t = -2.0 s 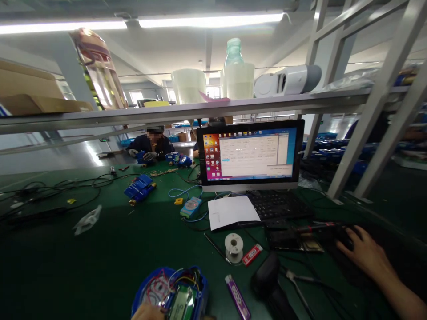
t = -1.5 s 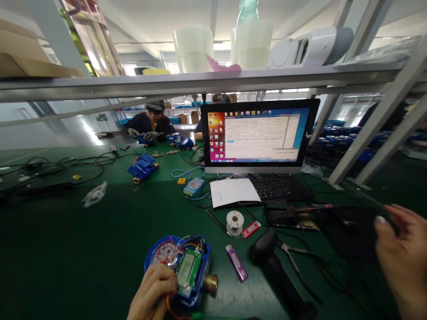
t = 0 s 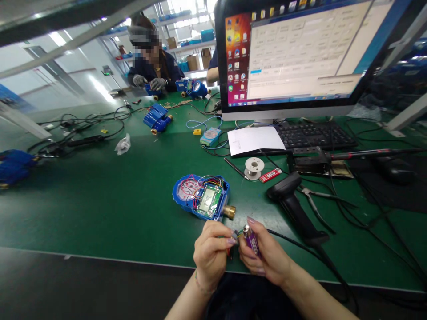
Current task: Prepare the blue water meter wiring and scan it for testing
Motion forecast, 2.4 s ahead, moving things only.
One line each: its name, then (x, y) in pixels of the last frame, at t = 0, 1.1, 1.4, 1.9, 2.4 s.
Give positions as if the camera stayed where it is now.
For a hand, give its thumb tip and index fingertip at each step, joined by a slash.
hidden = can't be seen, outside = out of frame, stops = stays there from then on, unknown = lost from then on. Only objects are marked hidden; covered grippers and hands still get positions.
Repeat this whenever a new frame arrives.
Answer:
purple lighter: (252, 241) (247, 247) (247, 249) (249, 236) (256, 197)
test cable with colored alligator clips: (232, 252) (232, 253) (231, 254) (223, 254) (217, 241)
left hand: (230, 235)/(233, 247) (229, 235)/(232, 249) (228, 235)/(231, 248) (214, 231)/(217, 241) (194, 215)/(198, 220)
right hand: (247, 218)/(253, 256) (238, 227)/(249, 261) (238, 228)/(248, 262) (247, 211)/(245, 244) (254, 210)/(256, 197)

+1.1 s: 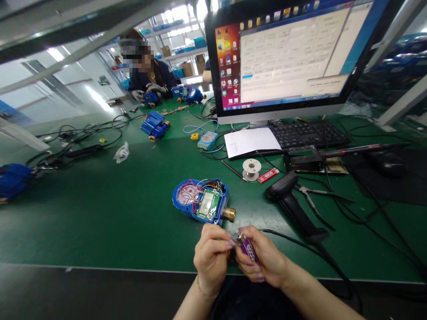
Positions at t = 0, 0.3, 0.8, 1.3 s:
purple lighter: (248, 249) (248, 250) (250, 237) (256, 197)
test cable with colored alligator clips: (232, 255) (231, 256) (223, 256) (218, 243)
left hand: (229, 237)/(232, 251) (228, 237)/(231, 250) (214, 233)/(217, 244) (193, 219)/(198, 224)
right hand: (238, 228)/(250, 262) (238, 230)/(249, 263) (246, 212)/(245, 245) (253, 211)/(254, 197)

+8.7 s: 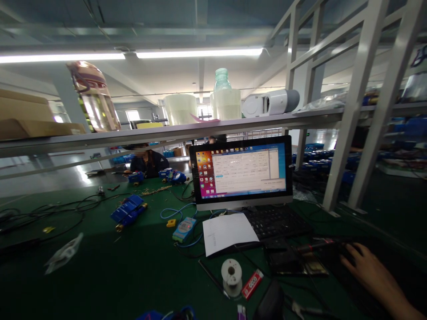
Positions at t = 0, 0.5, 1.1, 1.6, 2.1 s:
black barcode scanner: (270, 304) (270, 304) (270, 304) outside outside
black computer mouse: (351, 254) (348, 254) (350, 263) stops
right hand: (343, 254)/(345, 247) (344, 255)/(344, 248) (327, 293)/(326, 286) outside outside

